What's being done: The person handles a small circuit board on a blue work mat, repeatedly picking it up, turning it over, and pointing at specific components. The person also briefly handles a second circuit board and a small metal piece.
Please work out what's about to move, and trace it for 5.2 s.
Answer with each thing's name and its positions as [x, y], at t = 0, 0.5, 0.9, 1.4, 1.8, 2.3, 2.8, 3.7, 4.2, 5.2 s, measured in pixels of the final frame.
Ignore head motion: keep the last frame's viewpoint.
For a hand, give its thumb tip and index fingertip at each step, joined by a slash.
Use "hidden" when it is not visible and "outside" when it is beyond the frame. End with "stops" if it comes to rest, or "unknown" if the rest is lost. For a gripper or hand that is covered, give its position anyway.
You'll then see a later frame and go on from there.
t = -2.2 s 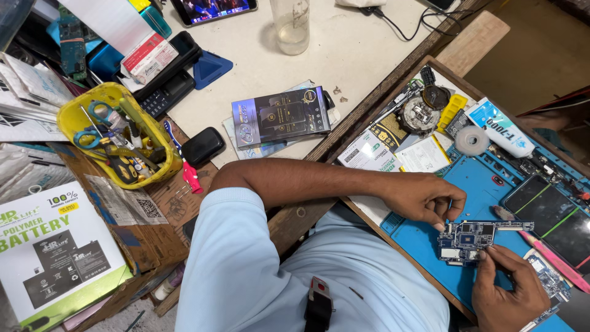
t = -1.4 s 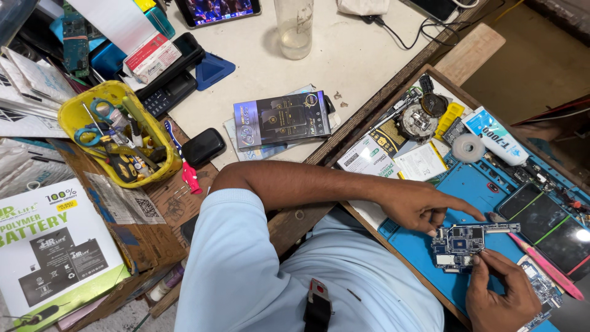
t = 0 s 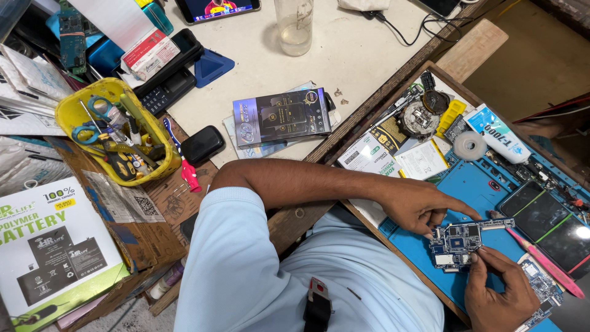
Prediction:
blue L-shaped circuit board: [456, 244] [451, 246] [447, 246] [446, 247] [445, 246] [444, 246] [444, 245] [448, 245] [452, 241] [452, 239]
left hand: [424, 234]/[482, 214] [418, 239]/[491, 209] [412, 241]/[491, 220] [413, 243]/[490, 217] [413, 245]/[488, 215] [411, 243]/[489, 211] [412, 244]/[488, 199] [413, 245]/[490, 198] [414, 243]/[484, 191] [413, 241]/[481, 190]

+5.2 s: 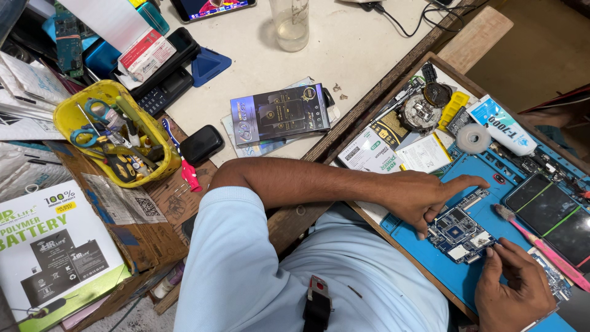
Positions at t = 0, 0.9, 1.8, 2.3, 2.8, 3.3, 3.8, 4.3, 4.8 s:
blue L-shaped circuit board: [457, 234] [467, 238] [474, 247] [455, 235] [452, 231] stops
left hand: [417, 238]/[486, 184] [430, 244]/[490, 182] [436, 255]/[494, 191] [416, 239]/[477, 179] [414, 236]/[474, 178] [415, 236]/[474, 176] stops
right hand: [494, 251]/[498, 253] [493, 266]/[501, 262] [502, 269]/[509, 262] [477, 256]/[482, 255] [473, 251]/[478, 252] stops

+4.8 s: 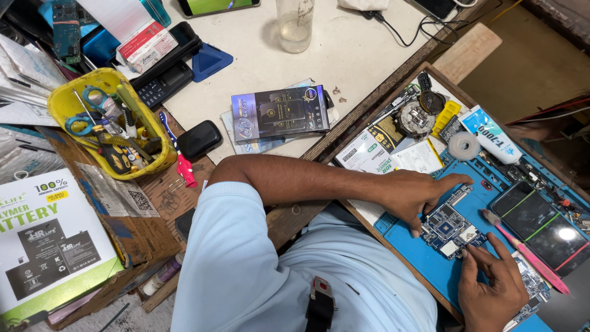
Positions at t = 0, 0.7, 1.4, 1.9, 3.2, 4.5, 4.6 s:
blue L-shaped circuit board: [448, 231] [448, 230] [446, 229] [445, 232] [445, 233] [453, 263] [455, 262]
left hand: [413, 235]/[469, 178] [411, 234]/[470, 177] [411, 234]/[470, 177] [408, 235]/[468, 180] [421, 226]/[471, 183] [442, 236]/[465, 217] [440, 235]/[458, 215]
right hand: [467, 250]/[471, 253] [467, 251]/[472, 252] [466, 249]/[472, 251] [464, 252]/[470, 250] [463, 250]/[469, 249] [494, 284]/[502, 282] [492, 284]/[500, 281]

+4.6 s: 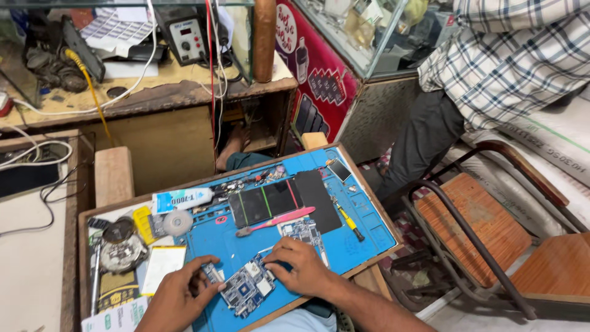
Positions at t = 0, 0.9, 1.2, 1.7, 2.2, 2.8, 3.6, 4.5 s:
blue L-shaped circuit board: [247, 287] [242, 281] [242, 280] [238, 269] [238, 267] [237, 266] [225, 262] [226, 261]
left hand: [224, 287]/[217, 262] [218, 284]/[206, 269] [218, 284]/[205, 270] [214, 286]/[201, 271] [218, 298]/[204, 280] [216, 299]/[213, 277] [205, 288]/[203, 269] [204, 287]/[203, 270]
right hand: [267, 268]/[266, 262] [266, 273]/[265, 265] [265, 272]/[263, 265] [263, 263]/[260, 256] [265, 260]/[258, 250] [267, 266]/[262, 260] [272, 259]/[264, 253] [264, 267]/[258, 261]

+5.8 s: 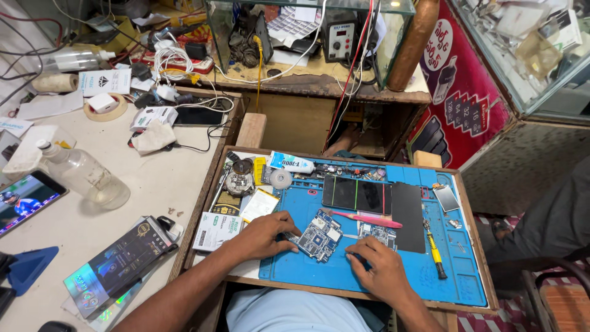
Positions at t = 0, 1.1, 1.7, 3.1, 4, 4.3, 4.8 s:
right hand: [350, 256]/[349, 250] [349, 259]/[348, 253] [386, 237]/[389, 233] [352, 261]/[352, 254] [355, 252]/[356, 246] [362, 251]/[363, 245] [418, 225]/[413, 224]

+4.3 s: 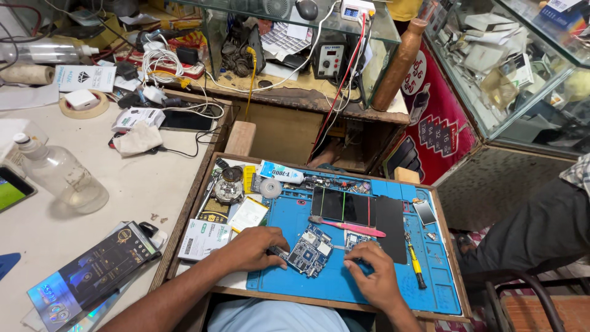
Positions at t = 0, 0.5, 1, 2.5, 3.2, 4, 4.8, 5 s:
blue L-shaped circuit board: [310, 252] [310, 252] [310, 253] [309, 252] [289, 266] [289, 266] [298, 266] [305, 261]
left hand: [285, 268]/[285, 253] [287, 268]/[287, 251] [286, 270]/[285, 254] [285, 272]/[285, 255] [268, 288]/[271, 270] [267, 286]/[271, 270] [274, 286]/[279, 266] [281, 280]/[283, 264]
right hand: [348, 265]/[349, 259] [402, 242]/[397, 240] [338, 274]/[338, 267] [343, 280]/[335, 270] [333, 279]/[327, 276] [334, 275]/[331, 267] [329, 283]/[325, 273] [333, 281]/[330, 273]

